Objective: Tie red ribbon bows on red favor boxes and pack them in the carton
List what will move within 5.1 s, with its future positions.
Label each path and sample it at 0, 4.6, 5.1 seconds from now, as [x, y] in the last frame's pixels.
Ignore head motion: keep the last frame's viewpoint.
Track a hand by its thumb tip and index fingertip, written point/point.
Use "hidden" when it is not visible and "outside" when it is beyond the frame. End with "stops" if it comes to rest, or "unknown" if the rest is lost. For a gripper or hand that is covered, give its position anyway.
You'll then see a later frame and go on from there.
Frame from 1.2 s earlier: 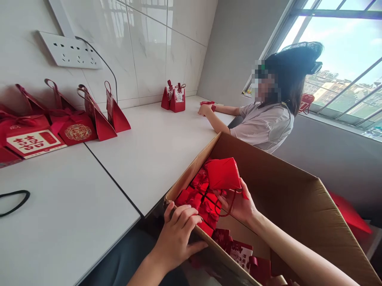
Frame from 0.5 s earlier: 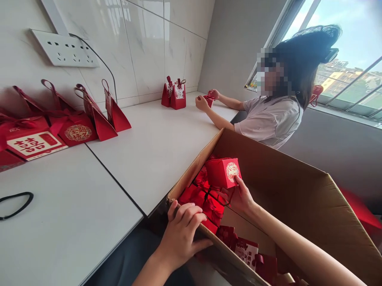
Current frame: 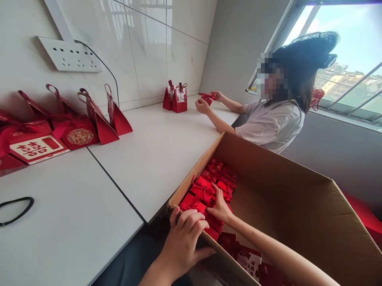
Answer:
right hand: [207, 207]/[210, 184] [89, 229]/[93, 230] [79, 275]/[108, 214]

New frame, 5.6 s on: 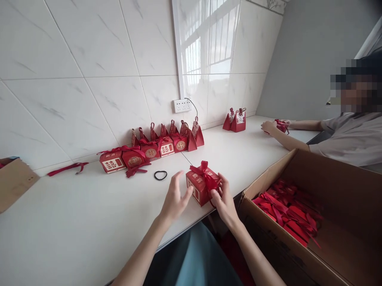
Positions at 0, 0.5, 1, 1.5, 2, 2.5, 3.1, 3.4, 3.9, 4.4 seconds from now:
red double-happiness favor box with ribbon bow: [202, 184] [203, 184] [197, 187] [193, 191] [192, 191] [194, 200] [191, 203] [192, 201] [192, 202] [193, 204]
left hand: [189, 185]/[184, 171] [187, 174]/[186, 180] [170, 170]/[165, 179] [128, 160]/[129, 163] [161, 169]/[156, 169] [185, 188]/[176, 199] [181, 191]/[172, 201] stops
right hand: [211, 187]/[216, 173] [220, 181]/[217, 179] [232, 165]/[228, 174] [254, 151]/[251, 158] [226, 166]/[228, 179] [204, 185]/[210, 193] [232, 162]/[238, 154] [231, 164]/[233, 152] [205, 185]/[212, 196] [208, 189]/[214, 200]

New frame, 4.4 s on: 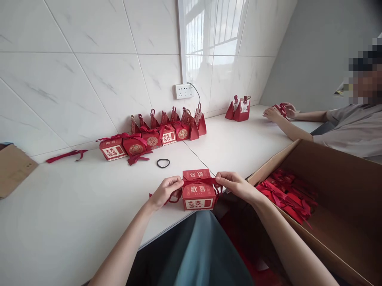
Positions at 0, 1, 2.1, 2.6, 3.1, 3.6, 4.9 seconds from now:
left hand: [185, 180]/[176, 189] [197, 170]/[195, 168] [187, 172]/[187, 173] [195, 173]/[197, 180] [199, 166]/[193, 168] [197, 164]/[191, 166] [196, 172]/[199, 180]
right hand: [214, 177]/[219, 187] [198, 173]/[199, 173] [197, 176]/[193, 173] [198, 176]/[192, 175] [197, 178]/[189, 177] [198, 178]/[190, 178] [202, 173]/[201, 173]

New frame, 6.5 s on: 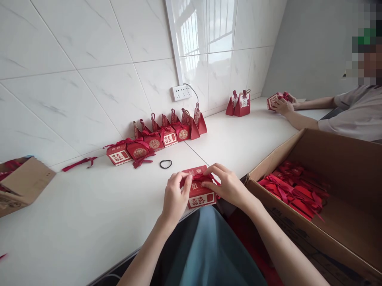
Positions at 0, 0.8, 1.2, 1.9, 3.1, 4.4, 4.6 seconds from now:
left hand: [189, 176]/[190, 180] [191, 181]/[193, 184] [189, 176]/[189, 183] [191, 174]/[189, 183] [186, 176]/[186, 187] [190, 174]/[190, 170] [189, 174]/[190, 165]
right hand: [204, 180]/[204, 177] [205, 176]/[204, 180] [211, 175]/[210, 179] [201, 180]/[211, 186] [209, 174]/[214, 186] [208, 180]/[212, 183] [208, 172]/[213, 176]

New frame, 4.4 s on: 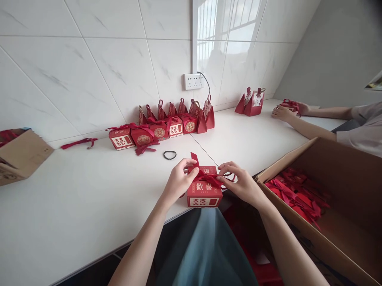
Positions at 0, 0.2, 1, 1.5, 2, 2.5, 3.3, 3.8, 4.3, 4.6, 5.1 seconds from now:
red double-happiness favor box with ribbon bow: [204, 188] [204, 188] [205, 188] [204, 188] [201, 187] [202, 187] [202, 186] [194, 176] [194, 178] [190, 179] [194, 179]
left hand: [198, 168]/[197, 164] [196, 168]/[198, 159] [202, 173]/[208, 169] [202, 171]/[207, 167] [188, 172]/[180, 186] [187, 174]/[182, 185] [192, 175]/[190, 166] [185, 174]/[183, 167] [188, 173]/[187, 171] [197, 194]/[199, 187] [202, 200]/[205, 200]
right hand: [217, 176]/[220, 180] [219, 169]/[222, 173] [203, 152]/[202, 146] [217, 172]/[225, 185] [213, 173]/[219, 185] [217, 172]/[226, 183] [230, 174]/[230, 189] [222, 176]/[222, 181] [203, 171]/[200, 170] [204, 174]/[201, 175] [201, 183]/[201, 187]

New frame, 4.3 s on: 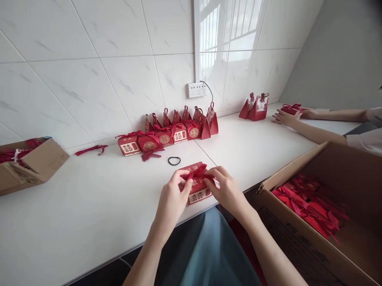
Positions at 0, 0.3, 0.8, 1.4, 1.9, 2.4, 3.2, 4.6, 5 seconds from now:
red double-happiness favor box with ribbon bow: [197, 184] [194, 184] [198, 185] [198, 186] [201, 187] [199, 188] [199, 189] [232, 198] [380, 228]
left hand: [191, 179]/[190, 177] [200, 200]/[202, 193] [205, 206]/[209, 206] [190, 181]/[195, 185] [199, 177]/[200, 178] [186, 168]/[182, 180] [182, 176]/[179, 181] [235, 220]/[233, 233] [230, 184]/[227, 180]
right hand: [206, 177]/[204, 176] [207, 180]/[204, 181] [204, 190]/[204, 193] [204, 196]/[200, 191] [205, 212]/[205, 217] [207, 165]/[219, 178] [214, 185]/[212, 169] [231, 211]/[259, 176] outside

